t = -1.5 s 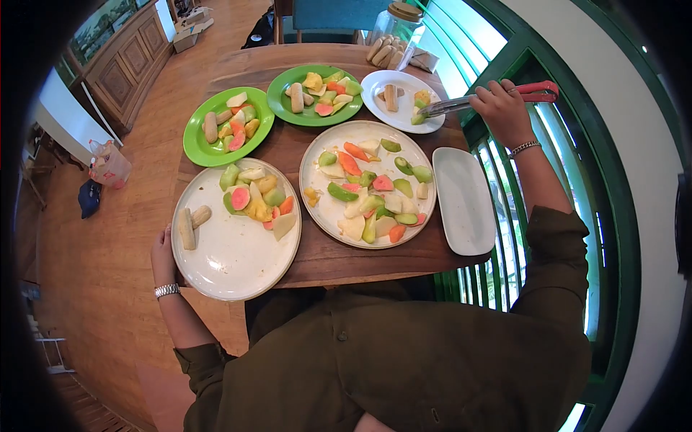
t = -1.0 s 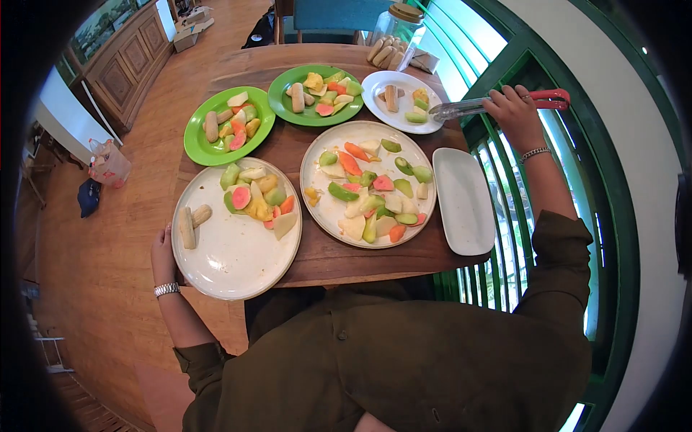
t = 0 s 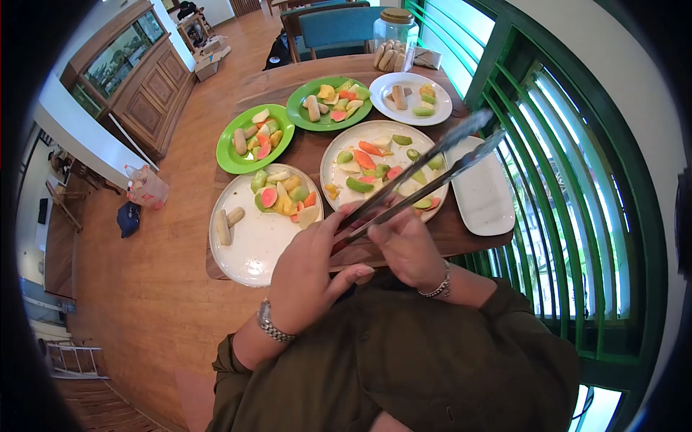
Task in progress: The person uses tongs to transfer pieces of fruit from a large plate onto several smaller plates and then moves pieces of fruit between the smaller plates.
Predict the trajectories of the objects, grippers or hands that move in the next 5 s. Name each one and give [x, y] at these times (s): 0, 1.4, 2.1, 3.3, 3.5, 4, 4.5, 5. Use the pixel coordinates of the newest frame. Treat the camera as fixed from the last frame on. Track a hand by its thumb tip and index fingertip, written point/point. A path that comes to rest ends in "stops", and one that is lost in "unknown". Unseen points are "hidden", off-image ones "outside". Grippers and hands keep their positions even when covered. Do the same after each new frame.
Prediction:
metal tongs with red handles: [411, 186] [305, 126] [385, 77] [376, 86] [335, 100] [326, 131] [327, 126] [371, 81]
long orange papaya slice: [371, 148] [381, 142] [439, 90] [433, 104] stops
pale white fruit slice: [383, 144] [383, 144] [383, 144] [383, 144] [383, 144] [383, 144] [394, 139] [435, 89]
left hand: [363, 260]/[342, 212] [278, 124]/[299, 108] [365, 74]/[375, 63] [352, 88]/[363, 67] [326, 100]/[339, 78] [304, 134]/[313, 113] [301, 127]/[310, 109] [349, 81]/[353, 67]
right hand: [368, 225]/[357, 197] [514, 128]/[509, 119] stops

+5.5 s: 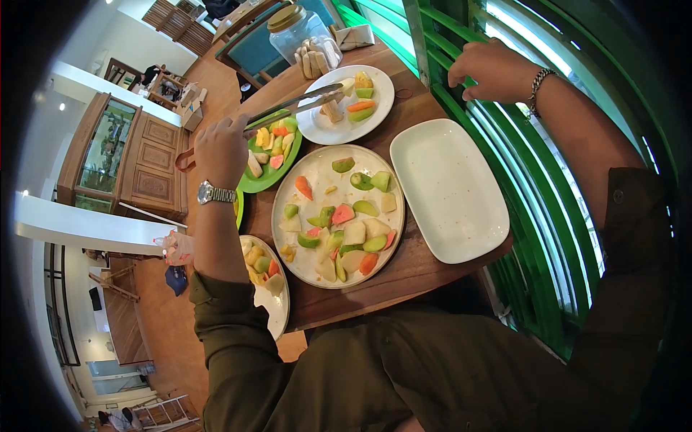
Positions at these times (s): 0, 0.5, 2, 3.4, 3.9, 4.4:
metal tongs with red handles: [265, 119] [266, 113] [243, 210] [254, 182] [267, 190] [244, 165]
pale white fruit slice: [346, 85] [360, 94] [353, 98] stops
light green fruit chunk: [381, 181] [381, 181] [381, 181] [381, 181] [363, 168] [336, 125]
left hand: [249, 128]/[245, 115] [258, 113]/[253, 110] [221, 226]/[217, 202] [227, 196]/[223, 176] [246, 199]/[245, 181] [214, 182]/[212, 164]

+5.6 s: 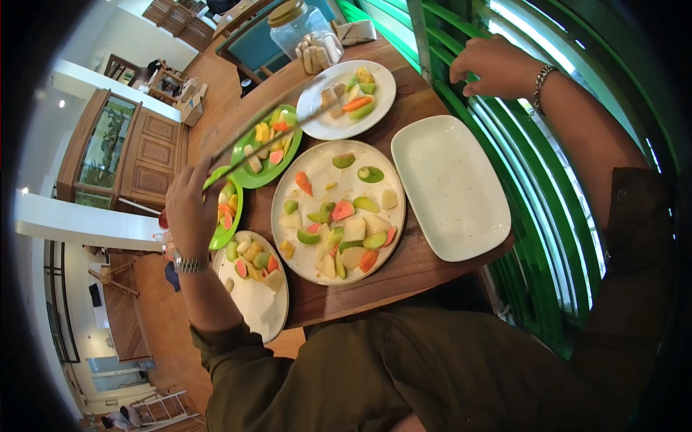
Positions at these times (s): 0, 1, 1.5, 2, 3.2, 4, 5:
metal tongs with red handles: [251, 146] [219, 195] [285, 107] [300, 104] [260, 213] [292, 120] [246, 238]
orange papaya wedge: [304, 184] [306, 177] [370, 67] [372, 72] stops
green fruit slice: [367, 204] [367, 204] [367, 204] [367, 204] [360, 198] [379, 92] [378, 94]
pink guava piece: [343, 211] [343, 211] [343, 211] [343, 211] [343, 211] [343, 211] [328, 195]
left hand: [214, 177]/[209, 152] [198, 205]/[202, 185] [267, 113]/[264, 112] [296, 104]/[293, 113] [237, 223]/[235, 206] [282, 126]/[273, 124] [228, 251]/[224, 236]

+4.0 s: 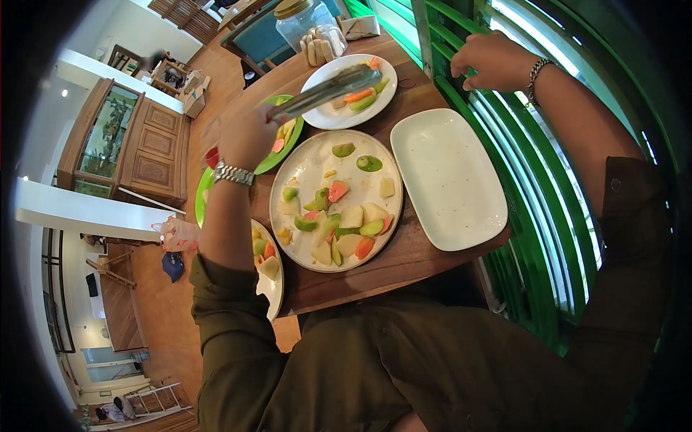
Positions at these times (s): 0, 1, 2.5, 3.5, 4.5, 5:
metal tongs with red handles: [294, 108] [244, 221] [244, 251] [250, 205] [286, 96] [288, 95]
pink guava piece: [338, 191] [328, 180] [367, 84] stops
pale white fruit chunk: [351, 216] [351, 216] [351, 216] [342, 157] [363, 67] [360, 67]
left hand: [284, 113]/[275, 112] [225, 233]/[223, 218] [215, 269]/[210, 248] [221, 225]/[216, 212] [275, 100]/[268, 97] [276, 102]/[272, 92]

